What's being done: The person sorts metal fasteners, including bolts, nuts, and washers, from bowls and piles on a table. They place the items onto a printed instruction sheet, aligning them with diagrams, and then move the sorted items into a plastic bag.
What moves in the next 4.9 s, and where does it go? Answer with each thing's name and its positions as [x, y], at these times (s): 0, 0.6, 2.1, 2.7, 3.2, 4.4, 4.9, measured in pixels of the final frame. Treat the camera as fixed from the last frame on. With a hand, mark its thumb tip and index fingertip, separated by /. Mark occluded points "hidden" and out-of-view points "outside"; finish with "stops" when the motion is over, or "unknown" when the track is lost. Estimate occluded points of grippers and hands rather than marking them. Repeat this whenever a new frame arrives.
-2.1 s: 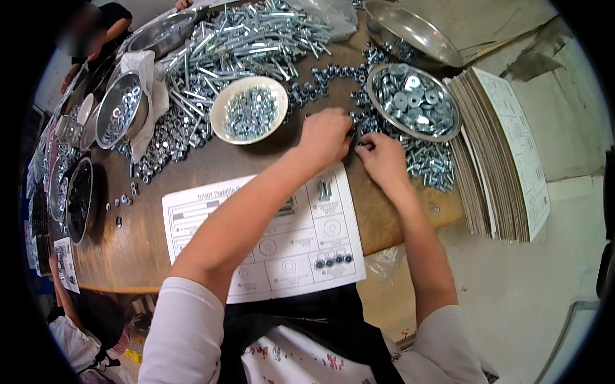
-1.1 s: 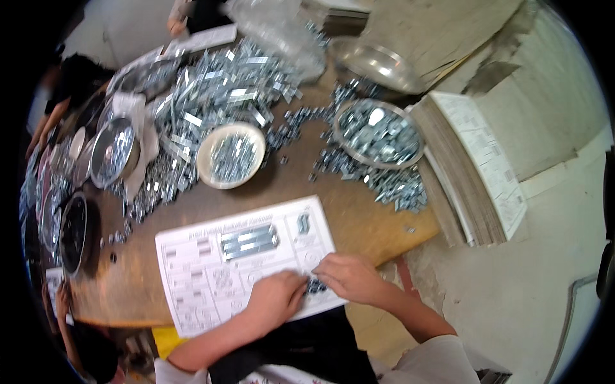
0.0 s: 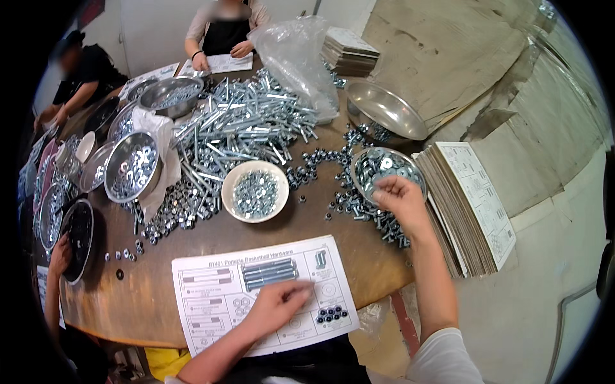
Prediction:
large flat washers: [381, 192] [351, 339] hidden [326, 290] stops
pair of silver bolts: hidden hidden hidden hidden [132, 189] [154, 261] [204, 307]
left hand: [310, 294]/[313, 284] [343, 325]/[360, 317] [168, 311]/[166, 305] [158, 281]/[158, 274] [138, 191]/[134, 190] [151, 269]/[153, 257] [195, 299]/[194, 291]
right hand: [375, 197]/[377, 187] [353, 346]/[354, 335] [228, 293]/[228, 288] [216, 342]/[222, 335] [229, 335]/[236, 330] [190, 285]/[186, 263] [222, 314]/[214, 301]

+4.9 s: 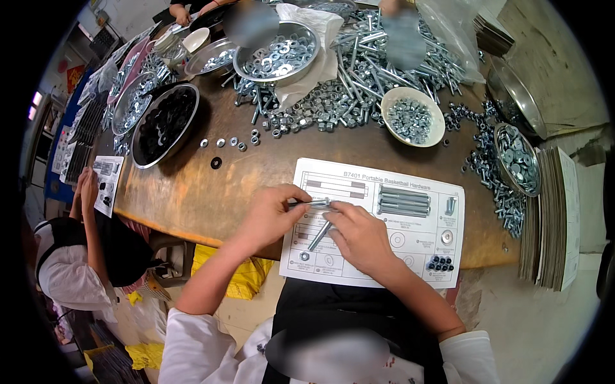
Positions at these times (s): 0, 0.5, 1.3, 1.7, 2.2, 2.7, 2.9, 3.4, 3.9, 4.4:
pair of silver bolts: [315, 219] [350, 243] [318, 239] stops
pair of silver hex nuts: hidden hidden hidden hidden hidden hidden hidden [282, 131] [341, 163] [368, 224]
pair of silver hex nuts: hidden hidden hidden hidden [257, 136] [265, 141] [268, 143] [267, 156] [270, 154] [319, 188]
left hand: [306, 209]/[307, 199] [323, 229]/[328, 227] [305, 246]/[312, 232] [308, 249]/[314, 233] [261, 143]/[256, 131] [272, 149]/[270, 147] [268, 143]/[266, 140] [271, 166]/[263, 153] [273, 159]/[269, 151] [322, 201]/[322, 187]
right hand: [332, 232]/[330, 215] [355, 254]/[357, 246] [334, 251]/[337, 238] [340, 252]/[340, 235] [294, 138]/[291, 132] [297, 132]/[300, 131] [290, 134]/[296, 132] [285, 140]/[289, 132] [340, 172]/[342, 162] [371, 233]/[372, 221]

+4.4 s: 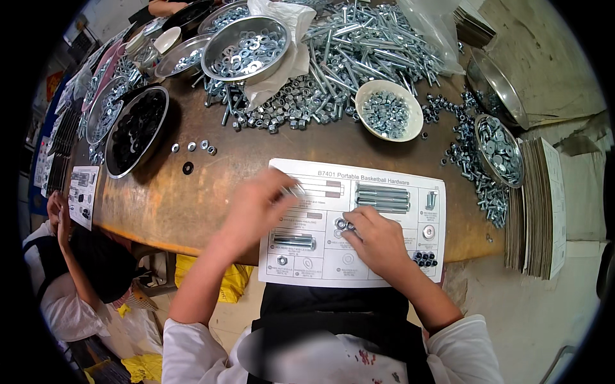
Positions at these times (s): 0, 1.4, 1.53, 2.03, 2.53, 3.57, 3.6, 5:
pair of silver hex nuts: [291, 190] [345, 226] stops
stack of silver washers: hidden hidden hidden hidden hidden [260, 37] [258, 36] [385, 235]
left hand: [295, 203]/[294, 189] [256, 175]/[252, 172] [254, 175]/[252, 174] [260, 174]/[258, 175] [263, 175]/[262, 174] [262, 171]/[260, 170] [261, 171]/[259, 171] [380, 219]/[384, 211]
right hand: [348, 233]/[349, 221] [413, 125]/[412, 112] [395, 114]/[393, 104] [260, 55]/[259, 49] [256, 45]/[256, 43] [260, 42]/[264, 38] [258, 43]/[263, 38] [388, 245]/[387, 221]

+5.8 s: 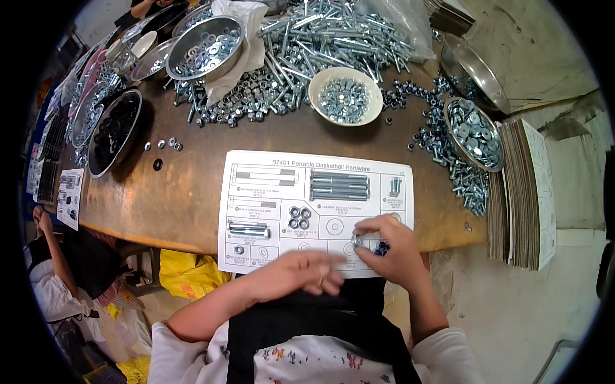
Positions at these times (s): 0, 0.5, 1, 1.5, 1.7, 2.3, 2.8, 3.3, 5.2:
stack of silver washers: [358, 241] [349, 251] [351, 251] [351, 251] [351, 251] [351, 251] [351, 251] hidden hidden
bunch of small washers: hidden hidden hidden hidden hidden hidden [164, 51] [130, 152] [169, 170]
left hand: [329, 268]/[342, 261] [310, 257]/[325, 255] [181, 18]/[187, 25] [125, 137]/[138, 141] [143, 91]/[146, 88] [172, 76]/[172, 76] [164, 45]/[160, 54] [130, 147]/[138, 151] [171, 175]/[164, 168]
right hand: [360, 249]/[360, 229] [354, 259]/[354, 245] [387, 238]/[389, 232] [368, 219]/[368, 213] [361, 218]/[361, 211] [364, 222]/[364, 216] [355, 216]/[356, 208] [170, 164]/[170, 160] [177, 171]/[174, 163]

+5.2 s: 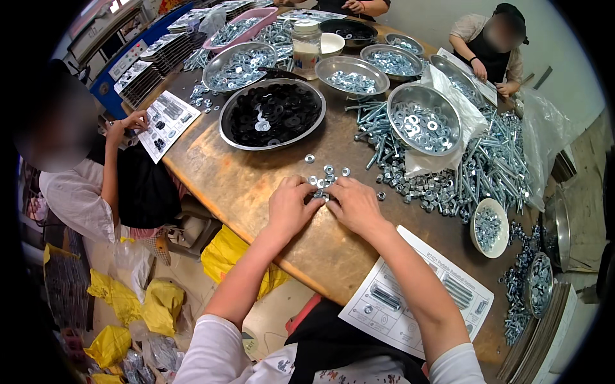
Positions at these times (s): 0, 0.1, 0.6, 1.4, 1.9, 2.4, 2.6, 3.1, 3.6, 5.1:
bunch of small washers: [320, 195] [321, 196] [326, 197] [320, 209] [323, 208] [326, 208] [325, 208] [322, 208] [328, 217] [374, 315]
left hand: [320, 202]/[315, 189] [320, 200]/[315, 189] [321, 206]/[320, 200] [318, 214]/[317, 201] [325, 217]/[321, 202] [326, 216]/[320, 202] [325, 216]/[319, 202] [311, 209]/[312, 206] [323, 214]/[322, 224] [326, 301]/[324, 303]
right hand: [329, 202]/[330, 193] [328, 202]/[330, 193] [334, 202]/[334, 195] [327, 202]/[326, 198] [350, 194]/[350, 186] [340, 202]/[339, 200] [334, 205]/[336, 201] [328, 214]/[329, 204] [328, 222]/[331, 211] [415, 321]/[421, 312]

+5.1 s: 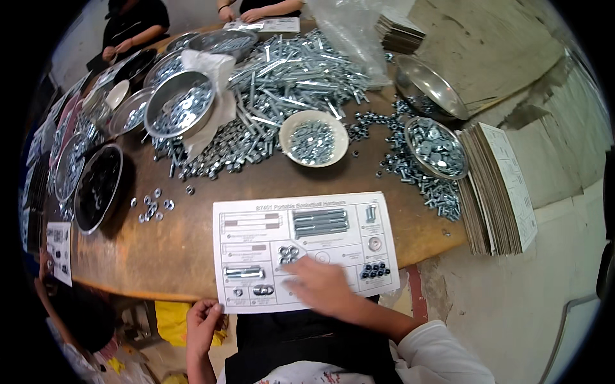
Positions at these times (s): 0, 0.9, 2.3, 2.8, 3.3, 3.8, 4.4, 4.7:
printed hardware sheet: [305, 253] [306, 251] [302, 258] [292, 258] [199, 273] [139, 276] [131, 277] [131, 277]
left hand: [218, 305]/[220, 308] [220, 306]/[221, 307] [226, 303]/[229, 304] [226, 309]/[226, 307] [142, 308]/[147, 308] [101, 300]/[104, 298] [213, 337]/[222, 341] [212, 285]/[198, 259]
right hand: [298, 275]/[295, 264] [384, 196]/[382, 196] [397, 214]/[398, 211] [387, 205]/[389, 198] [285, 212]/[289, 207] [193, 222]/[196, 217] [387, 215]/[389, 207] [381, 232]/[387, 210]

